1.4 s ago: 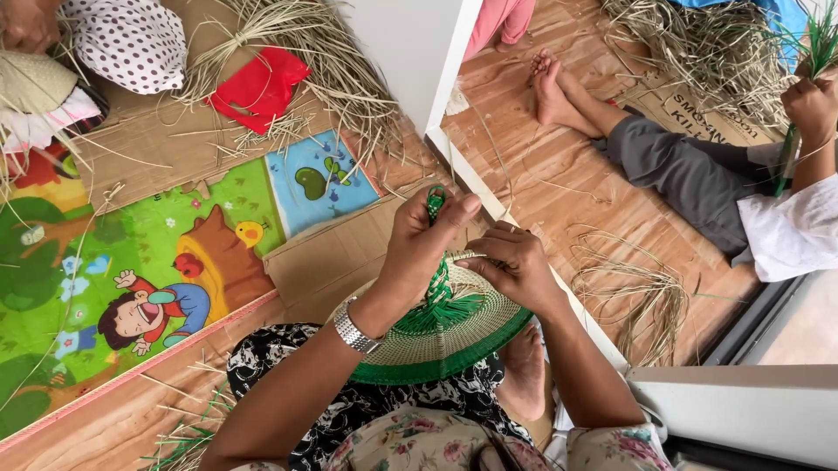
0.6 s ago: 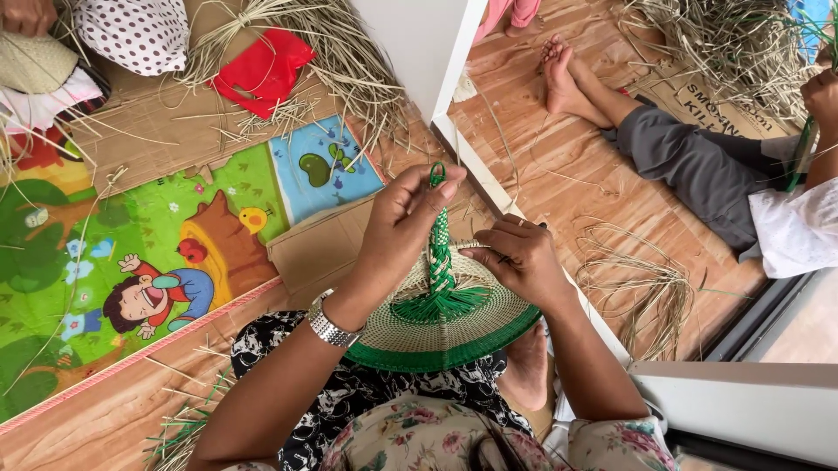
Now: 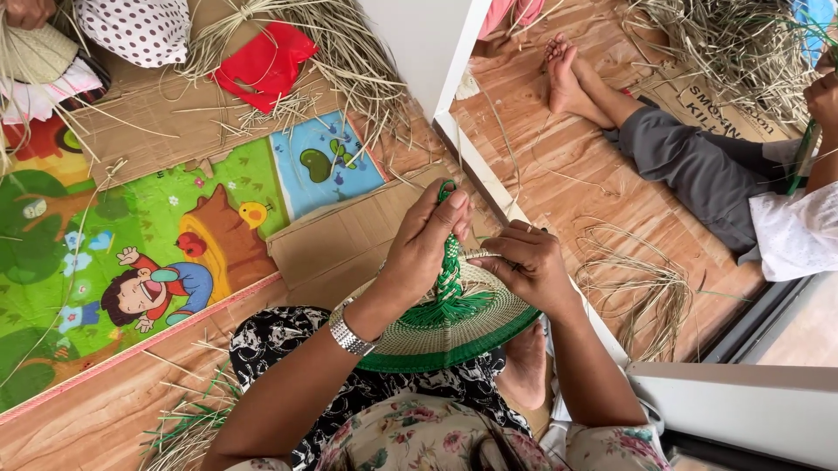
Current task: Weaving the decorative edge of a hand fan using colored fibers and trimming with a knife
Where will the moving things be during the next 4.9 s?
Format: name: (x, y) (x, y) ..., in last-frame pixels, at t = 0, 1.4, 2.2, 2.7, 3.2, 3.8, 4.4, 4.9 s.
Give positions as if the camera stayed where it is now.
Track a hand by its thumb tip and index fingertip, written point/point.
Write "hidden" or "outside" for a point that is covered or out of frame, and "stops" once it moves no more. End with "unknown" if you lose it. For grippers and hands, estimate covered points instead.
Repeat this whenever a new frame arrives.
green and cream woven hand fan: (443, 306) (434, 305) (427, 329) (423, 312) (439, 331) (452, 322) stops
thin black-handled weaving awl: hidden hidden hidden hidden hidden hidden (630, 273) (647, 271)
left hand: (459, 196)/(462, 215) (460, 183)/(466, 187) (471, 233)/(489, 222) (482, 206)/(497, 190) (490, 213)/(481, 199) (486, 220)/(484, 214) (488, 220)/(485, 212) (494, 227)/(489, 218)
right hand: (472, 258)/(482, 253) (469, 255)/(479, 248) (479, 268)/(490, 258) (494, 252)/(502, 242) (482, 248)/(488, 261) (562, 249)/(549, 230) (532, 233)/(509, 215) (540, 242)/(510, 224)

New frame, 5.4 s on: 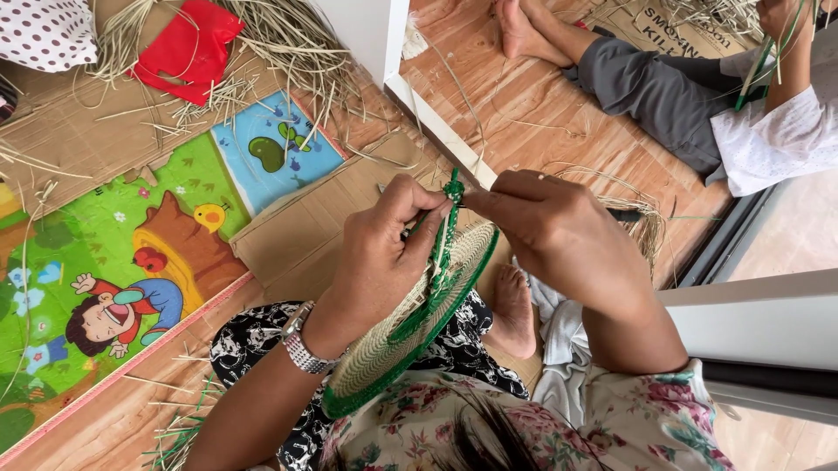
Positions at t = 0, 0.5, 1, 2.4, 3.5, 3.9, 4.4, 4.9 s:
green and cream woven hand fan: (416, 314) (416, 311) (411, 317) (419, 319) (376, 298) (333, 348) (310, 350) (316, 359)
knife with yellow handle: hidden hidden hidden hidden (432, 212) (428, 228) (461, 215) (378, 225)
thin black-handled weaving awl: (621, 215) (618, 219) hidden hidden hidden (478, 248) (469, 222) (447, 150)
left hand: (446, 216)/(434, 212) (446, 210)/(430, 207) (445, 215)/(430, 210) (457, 198)/(453, 193) (275, 179)/(241, 181) (244, 258)/(227, 258) (277, 268)/(246, 257) (276, 280)/(263, 281)
right hand: (501, 215)/(470, 195) (497, 229)/(468, 198) (460, 224)/(466, 230) (459, 226)/(478, 223) (471, 218)/(485, 224) (432, 249)/(442, 236) (469, 221)/(469, 218) (380, 217)/(393, 215)

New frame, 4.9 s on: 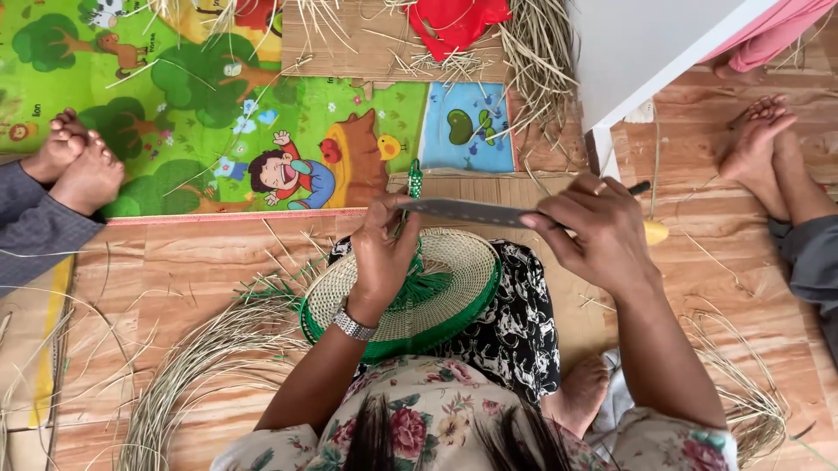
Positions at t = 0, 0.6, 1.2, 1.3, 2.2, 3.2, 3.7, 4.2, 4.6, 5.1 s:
green and cream woven hand fan: (406, 290) (399, 296) (400, 299) (401, 299) (410, 295) (423, 295) (424, 290) (414, 300) (407, 307) (477, 238)
knife with yellow handle: (524, 218) (490, 199) (479, 196) (481, 197) (471, 206) (474, 224) (529, 238) (492, 241) (502, 233) (607, 229)
thin black-handled weaving awl: (635, 190) (604, 188) (593, 185) (593, 187) (581, 218) (577, 222) hidden hidden hidden (542, 276)
left hand: (417, 211)/(409, 205) (422, 213)/(412, 202) (426, 215)/(420, 207) (425, 212)/(422, 205) (428, 205)/(430, 205) (425, 219)/(434, 215) (416, 229)/(419, 220) (431, 251)/(419, 210) (438, 250)/(456, 223) (532, 232)/(537, 204)
right hand: (531, 213)/(543, 219) (483, 191)/(498, 201) (473, 190)/(491, 196) (471, 192)/(489, 199) (473, 205)/(492, 213) (472, 216)/(492, 223) (522, 245)/(524, 267) (463, 277)/(472, 246) (479, 254)/(482, 233) (641, 239)/(585, 226)

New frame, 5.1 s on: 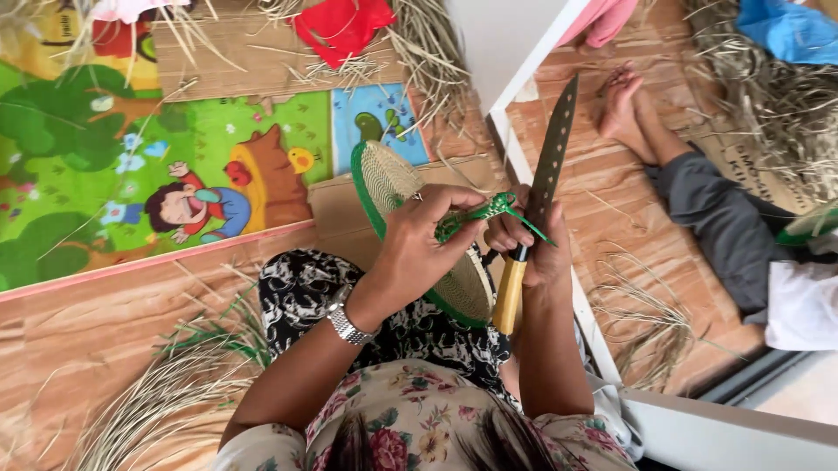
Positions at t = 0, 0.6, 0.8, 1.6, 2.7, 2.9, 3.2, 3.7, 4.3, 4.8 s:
green and cream woven hand fan: (426, 235) (430, 273) (426, 279) (443, 276) (429, 275) (427, 269) (417, 271) (406, 279) (397, 291) (420, 335)
knife with yellow handle: (538, 203) (526, 231) (519, 239) (547, 259) (496, 244) (481, 230) (448, 222) (415, 239) (399, 236) (505, 215)
left hand: (478, 221)/(479, 195) (529, 253)/(530, 239) (533, 261)/(531, 250) (523, 250)/(533, 247) (469, 235)/(481, 217) (446, 228)/(460, 219) (409, 237)/(416, 239) (386, 247)/(390, 252) (382, 234)/(399, 225) (392, 227)/(398, 186)
right hand: (566, 206)/(517, 203) (541, 230)/(511, 233) (567, 262)/(526, 253) (553, 273)/(539, 273) (497, 233)/(495, 255) (483, 226)/(483, 241) (442, 222)/(449, 244) (414, 247)/(421, 257) (390, 230)/(404, 247) (506, 226)/(495, 243)

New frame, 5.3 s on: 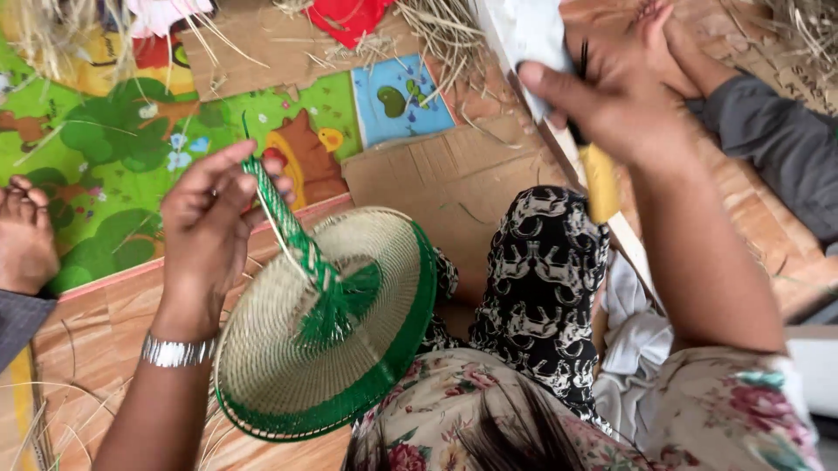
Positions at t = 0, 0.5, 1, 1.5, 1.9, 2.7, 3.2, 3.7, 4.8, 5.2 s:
green and cream woven hand fan: (330, 314) (425, 228) (443, 185) (456, 158) (459, 165) (463, 164) (470, 159) (471, 160) (478, 155) (481, 148)
knife with yellow handle: (560, 85) (682, 91) (570, 190) (534, 163) (526, 166) (528, 167) (531, 163) (529, 163) (528, 167) (557, 163)
thin black-handled weaving awl: hidden hidden hidden (579, 182) (572, 186) (570, 191) (570, 189) (568, 191) (567, 198) (585, 204)
left hand: (247, 180)/(247, 144) (479, 106)/(485, 94) (514, 157)/(514, 148) (507, 149)/(509, 143) (503, 152)/(504, 149) (509, 155)/(513, 153) (518, 150)/(518, 147) (519, 150)/(521, 145) (532, 162)/(539, 153) (515, 136)/(506, 123)
right hand: (529, 77)/(539, 85) (655, 67)/(661, 79) (566, 193)/(576, 201) (541, 172)/(543, 172) (536, 174)/(539, 171) (534, 174)/(537, 172) (534, 169)/(539, 169) (532, 169)/(538, 170) (534, 183)/(540, 176) (553, 165)/(556, 173)

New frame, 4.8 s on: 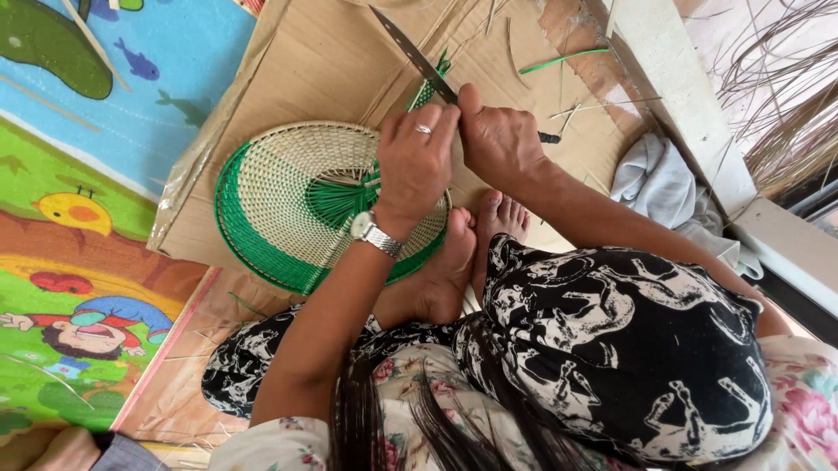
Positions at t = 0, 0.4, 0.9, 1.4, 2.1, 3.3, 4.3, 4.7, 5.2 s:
green and cream woven hand fan: (338, 204) (334, 216) (285, 297) hidden outside outside outside outside outside
knife with yellow handle: (445, 89) (505, 118) (528, 98) hidden hidden hidden hidden hidden hidden
thin black-handled weaving awl: (546, 137) (585, 137) (636, 136) hidden hidden hidden hidden hidden hidden
left hand: (450, 129)/(454, 102) (385, 118)/(344, 88) (291, 178)/(259, 140) unknown
right hand: (471, 120)/(476, 104) (497, 131)/(511, 150) (538, 123)/(534, 96) unknown

